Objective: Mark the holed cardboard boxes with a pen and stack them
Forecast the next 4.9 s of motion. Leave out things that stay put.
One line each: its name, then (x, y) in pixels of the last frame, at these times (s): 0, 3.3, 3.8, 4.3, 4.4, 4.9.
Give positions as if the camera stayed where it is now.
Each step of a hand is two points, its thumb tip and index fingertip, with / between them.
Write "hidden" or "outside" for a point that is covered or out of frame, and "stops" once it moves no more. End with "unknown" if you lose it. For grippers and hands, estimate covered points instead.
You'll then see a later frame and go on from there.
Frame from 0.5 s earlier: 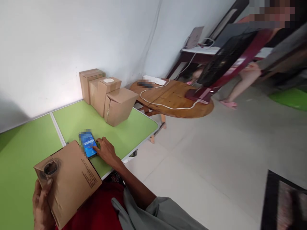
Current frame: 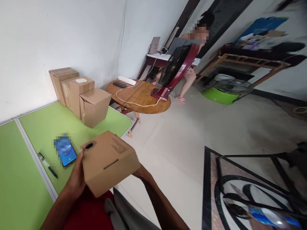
flat brown cardboard box with black text: (109, 163) (107, 120) stops
left hand: (85, 148)/(94, 149) outside outside outside outside outside

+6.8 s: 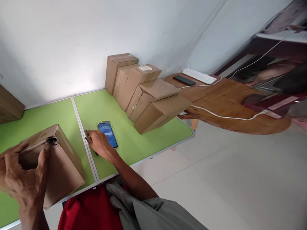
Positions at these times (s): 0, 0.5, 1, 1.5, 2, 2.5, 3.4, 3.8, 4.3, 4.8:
silver and black pen: (90, 141) (90, 134) (79, 144) (77, 148) (94, 122) (84, 144) stops
black smartphone: (108, 135) (108, 135) (108, 135) (108, 135) (108, 135) (108, 135) (103, 137) (95, 146) (62, 162) (90, 141)
right hand: (84, 138)/(84, 137) (83, 136)/(89, 140) (66, 147)/(62, 144) (64, 150)/(64, 153) (78, 125)/(80, 131) (84, 145)/(88, 146) (99, 142)/(104, 135) (99, 148)/(94, 138) (81, 154)/(67, 145) (95, 135)/(89, 139)

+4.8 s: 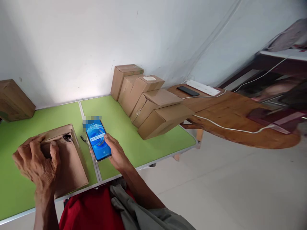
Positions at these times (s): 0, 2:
plain taped cardboard box with corner hole: (63, 160) (204, 180)
black smartphone: (98, 139) (117, 136)
left hand: (53, 142)/(46, 138) (172, 168)/(166, 168)
right hand: (103, 134)/(96, 139) (224, 168)/(228, 176)

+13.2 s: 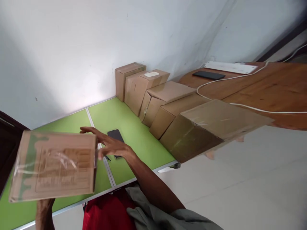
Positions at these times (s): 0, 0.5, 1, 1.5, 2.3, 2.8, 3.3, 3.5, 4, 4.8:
cardboard box with green coconut print: (55, 165) (70, 155) (67, 157) (65, 159) (77, 155) (78, 150) (73, 151) (69, 153) (85, 160) (85, 162)
silver and black pen: (107, 158) (107, 158) (107, 158) (107, 158) (107, 158) (107, 158) (107, 158) (104, 144) (64, 141) (79, 139)
right hand: (90, 159)/(80, 132) (87, 130)/(91, 141) (82, 128)/(86, 141) (104, 148)/(99, 146) (59, 146)/(75, 123) (67, 140)/(78, 121) (107, 151)/(106, 151) (108, 151)/(107, 152) (71, 145)/(69, 146) (80, 142)/(79, 145)

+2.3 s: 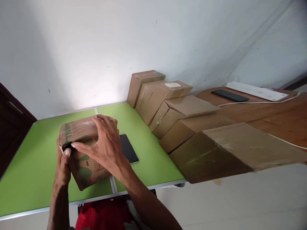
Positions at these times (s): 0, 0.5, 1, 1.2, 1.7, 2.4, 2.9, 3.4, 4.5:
cardboard box with green coconut print: (86, 152) (88, 147) (80, 147) (75, 148) (92, 158) (91, 160) (90, 158) (87, 158) (82, 158)
silver and black pen: (118, 156) (118, 156) (118, 156) (117, 146) (105, 137) (109, 137) (113, 128) (107, 146) (110, 151)
black smartphone: (128, 148) (128, 148) (128, 148) (128, 148) (128, 148) (128, 148) (128, 148) (128, 148) (135, 163)
right hand: (70, 140)/(87, 119) (78, 134)/(91, 118) (111, 152)/(111, 153) (113, 153)/(112, 153) (88, 141)/(83, 141) (93, 139)/(91, 142) (102, 125)/(98, 129) (107, 149)/(107, 148) (135, 164)/(132, 159)

